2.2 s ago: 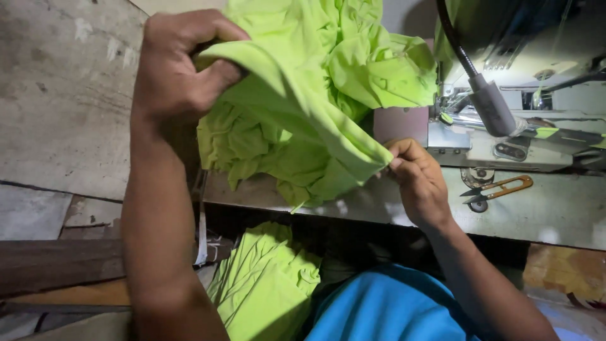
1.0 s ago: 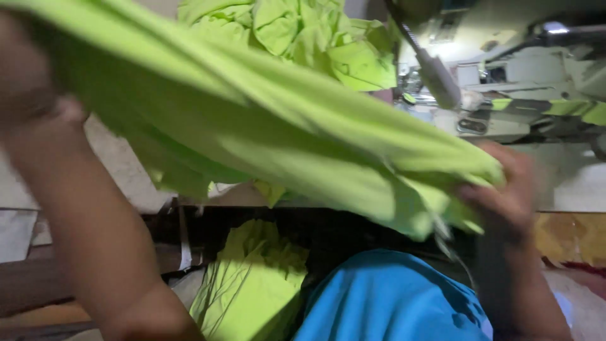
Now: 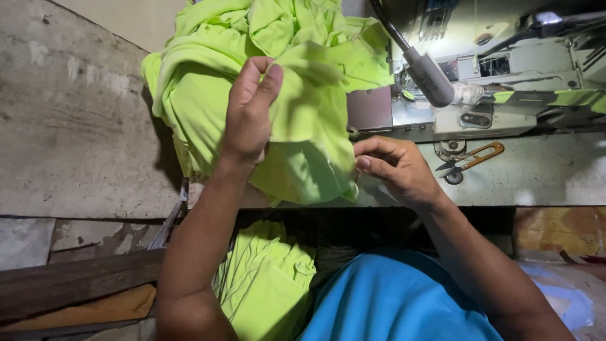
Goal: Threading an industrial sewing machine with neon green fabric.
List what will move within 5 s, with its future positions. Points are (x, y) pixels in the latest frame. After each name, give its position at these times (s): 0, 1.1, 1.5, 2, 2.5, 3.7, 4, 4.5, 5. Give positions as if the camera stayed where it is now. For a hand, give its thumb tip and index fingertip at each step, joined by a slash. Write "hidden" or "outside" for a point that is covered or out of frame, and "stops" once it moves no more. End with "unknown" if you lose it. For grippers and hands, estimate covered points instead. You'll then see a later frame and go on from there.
neon green fabric garment: (275, 123) (245, 118) (253, 117) (251, 117) (242, 131) (306, 150) (303, 143) (290, 132) (284, 128)
left hand: (278, 67)/(283, 75) (330, 161)/(346, 149) (293, 182)/(296, 183) (278, 161)/(285, 159) (255, 186)/(268, 189) (380, 92)/(383, 85) (384, 82)/(382, 93) (395, 99)/(391, 96) (376, 105)/(388, 104)
right hand: (360, 163)/(351, 154) (360, 125)/(345, 137) (364, 121)/(348, 126) (364, 125)/(349, 130) (296, 140)/(294, 129) (376, 157)/(371, 150) (420, 164)/(411, 168) (417, 184)/(412, 184) (429, 174)/(423, 175)

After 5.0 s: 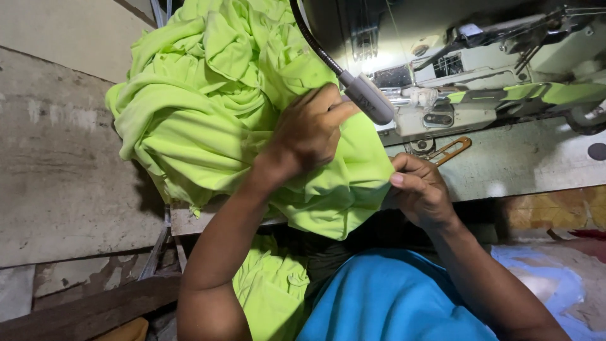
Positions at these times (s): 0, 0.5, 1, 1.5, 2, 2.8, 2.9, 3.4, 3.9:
neon green fabric garment: (246, 152) (247, 147) (249, 145) (249, 146) (245, 147) (290, 159) (296, 158) (282, 156) (299, 163)
left hand: (335, 118)/(347, 116) (343, 110)/(347, 113) (339, 112)/(346, 114) (338, 104)/(331, 114) (336, 96)/(330, 104) (293, 153)/(290, 136) (300, 143)/(297, 126) (301, 96)/(305, 64) (310, 134)/(311, 120)
right hand: (393, 182)/(389, 183) (398, 175)/(396, 176) (397, 174)/(392, 176) (397, 171)/(393, 172) (389, 162)/(382, 163) (386, 185)/(382, 189) (382, 179)/(377, 182) (373, 153)/(366, 153) (362, 142)/(353, 131)

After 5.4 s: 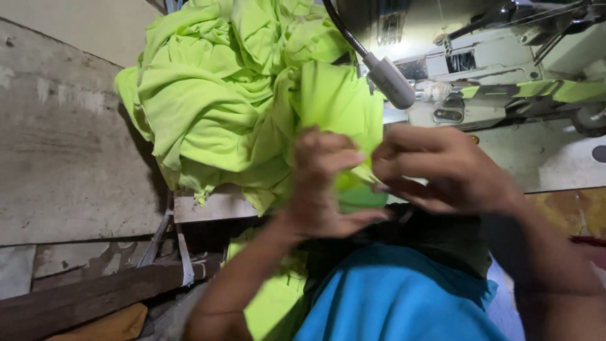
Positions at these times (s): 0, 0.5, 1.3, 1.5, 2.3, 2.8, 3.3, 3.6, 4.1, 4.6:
neon green fabric garment: (270, 128) (269, 119) (274, 125) (294, 129) (278, 128) (256, 114) (264, 108) (264, 106) (287, 131) (264, 112)
left hand: (377, 191)/(360, 157) (349, 143)/(355, 135) (328, 70)/(330, 71) (318, 95)/(314, 101) (301, 133)/(308, 135) (327, 126)/(338, 129) (336, 116)/(355, 112) (331, 110)/(353, 104) (307, 109)/(311, 103) (326, 151)/(354, 122)
right hand: (379, 189)/(376, 180) (402, 213)/(396, 213) (387, 131)/(387, 130) (389, 131)/(388, 127) (370, 141)/(360, 131) (382, 179)/(377, 175) (390, 170)/(389, 165) (387, 158)/(388, 155) (381, 122)/(381, 118) (387, 167)/(388, 159)

